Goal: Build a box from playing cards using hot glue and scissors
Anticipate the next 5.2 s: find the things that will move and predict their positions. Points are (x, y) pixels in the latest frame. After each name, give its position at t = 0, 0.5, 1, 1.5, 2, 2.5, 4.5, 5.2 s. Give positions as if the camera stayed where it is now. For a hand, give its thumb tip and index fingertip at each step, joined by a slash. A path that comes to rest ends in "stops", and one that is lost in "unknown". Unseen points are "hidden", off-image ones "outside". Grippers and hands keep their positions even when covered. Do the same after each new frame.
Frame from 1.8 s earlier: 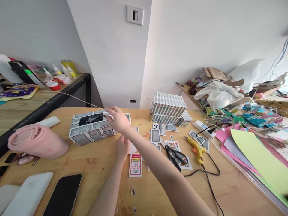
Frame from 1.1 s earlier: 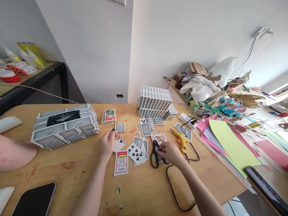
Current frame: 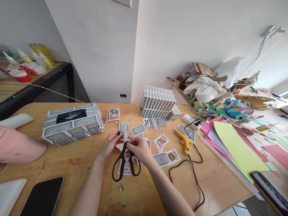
black-handled scissors: (126, 155) (107, 159) (90, 163) (86, 162) stops
trimmed king playing card: (161, 141) (161, 140) (173, 135) (165, 132) (164, 131) (166, 132) (153, 125) (152, 129)
right hand: (128, 146)/(128, 146) (161, 142)/(166, 134) (178, 134)/(176, 136) (169, 132)/(167, 134) (168, 131)/(166, 132) (168, 132)/(167, 133) (157, 133)/(157, 134) (155, 133)/(155, 130)

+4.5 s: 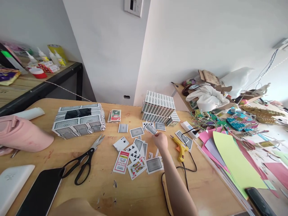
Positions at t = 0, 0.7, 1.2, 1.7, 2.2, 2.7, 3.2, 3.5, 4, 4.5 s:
trimmed king playing card: (151, 129) (150, 132) (145, 146) stops
trimmed ten of spades card: (147, 125) (147, 125) (148, 126) (146, 128) (144, 129) (148, 131) stops
right hand: (155, 137)/(154, 138) (152, 137)/(152, 134) (148, 132)/(147, 132) unknown

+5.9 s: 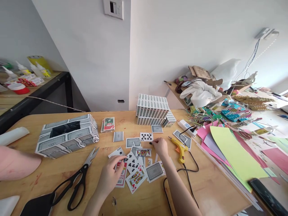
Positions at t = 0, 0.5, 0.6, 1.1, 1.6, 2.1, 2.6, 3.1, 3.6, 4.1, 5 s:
trimmed ten of spades card: (146, 137) (146, 137) (146, 137) (146, 137) (146, 137) (146, 137) (160, 142) (163, 138) (163, 142) (154, 140) (148, 148)
left hand: (122, 162)/(126, 158) (126, 164)/(130, 161) (125, 164)/(129, 160) (128, 161)/(132, 158) (74, 128)/(72, 125) (90, 143)/(91, 136) (112, 162)/(114, 158) (114, 163)/(116, 160) (120, 154)/(123, 150) (131, 143)/(132, 138) (135, 136)/(133, 137)
right hand: (153, 143)/(153, 144) (151, 145)/(151, 146) (153, 141)/(153, 142) (132, 160)/(131, 162) (158, 148)/(153, 145) (149, 139)/(149, 134) (162, 144)/(161, 146) (162, 141)/(160, 143) (164, 144)/(162, 146) (156, 144)/(156, 147) (153, 153)/(151, 151)

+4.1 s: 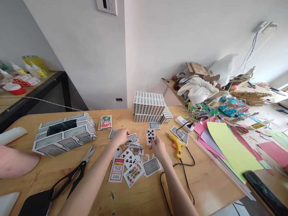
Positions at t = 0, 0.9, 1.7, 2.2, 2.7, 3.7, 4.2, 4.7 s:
trimmed ten of spades card: (151, 137) (145, 145) (140, 142) (149, 137) (146, 143) (148, 142) (151, 146) (154, 130)
gray-backed card with mostly white face: (132, 138) (133, 135) (123, 143) (153, 180) (152, 189) (154, 186) (153, 174) (143, 165)
left hand: (128, 140)/(129, 136) (131, 133)/(130, 134) (120, 142)/(120, 144) (150, 178)/(157, 167) (148, 185)/(155, 175) (153, 178)/(159, 165) (148, 170)/(150, 174) (140, 163)/(138, 169)
right hand: (153, 140)/(153, 144) (150, 150)/(148, 147) (147, 145)/(144, 145) (152, 140)/(150, 142) (150, 147)/(147, 147) (152, 142)/(148, 144) (155, 146)/(152, 148) (159, 133)/(157, 135)

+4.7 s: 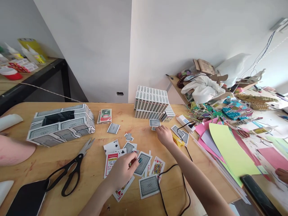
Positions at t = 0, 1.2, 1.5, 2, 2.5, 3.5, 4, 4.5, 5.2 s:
trimmed ten of spades card: (155, 128) (156, 118) stops
gray-backed card with mostly white face: (142, 163) (133, 158) (133, 159) (133, 161) (129, 156) (129, 166) stops
ten of clubs card: hidden hidden hidden hidden (147, 133) (156, 140) (166, 142) (163, 138) (139, 159)
left hand: (138, 161)/(136, 166) (130, 157)/(129, 161) (130, 157)/(129, 161) (129, 158)/(128, 163) (125, 151)/(129, 144) (128, 118)/(128, 121) (65, 121)/(65, 116) unknown
right hand: (160, 131)/(158, 132) (147, 128)/(144, 127) (142, 130)/(138, 130) (136, 128)/(132, 128) (148, 133)/(145, 129) (155, 143)/(155, 142) (164, 143)/(164, 143) (162, 141)/(164, 147) (149, 158)/(149, 165)

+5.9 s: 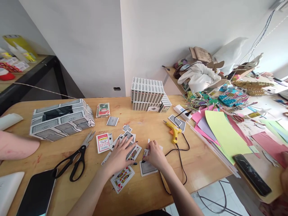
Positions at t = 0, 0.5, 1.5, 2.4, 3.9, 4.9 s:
narrow face card strip: (146, 154) (153, 139) (155, 121) (143, 124) (132, 118) (126, 127)
left hand: (134, 162)/(138, 144) (124, 143)/(126, 139) (107, 147)/(108, 146) (113, 145)/(117, 149) (130, 147)/(130, 138) (127, 146)/(130, 140)
right hand: (146, 159)/(148, 150) (152, 138)/(153, 139) (157, 122)/(156, 124) (146, 122)/(145, 125) (135, 117)/(134, 120) (129, 124)/(126, 127)

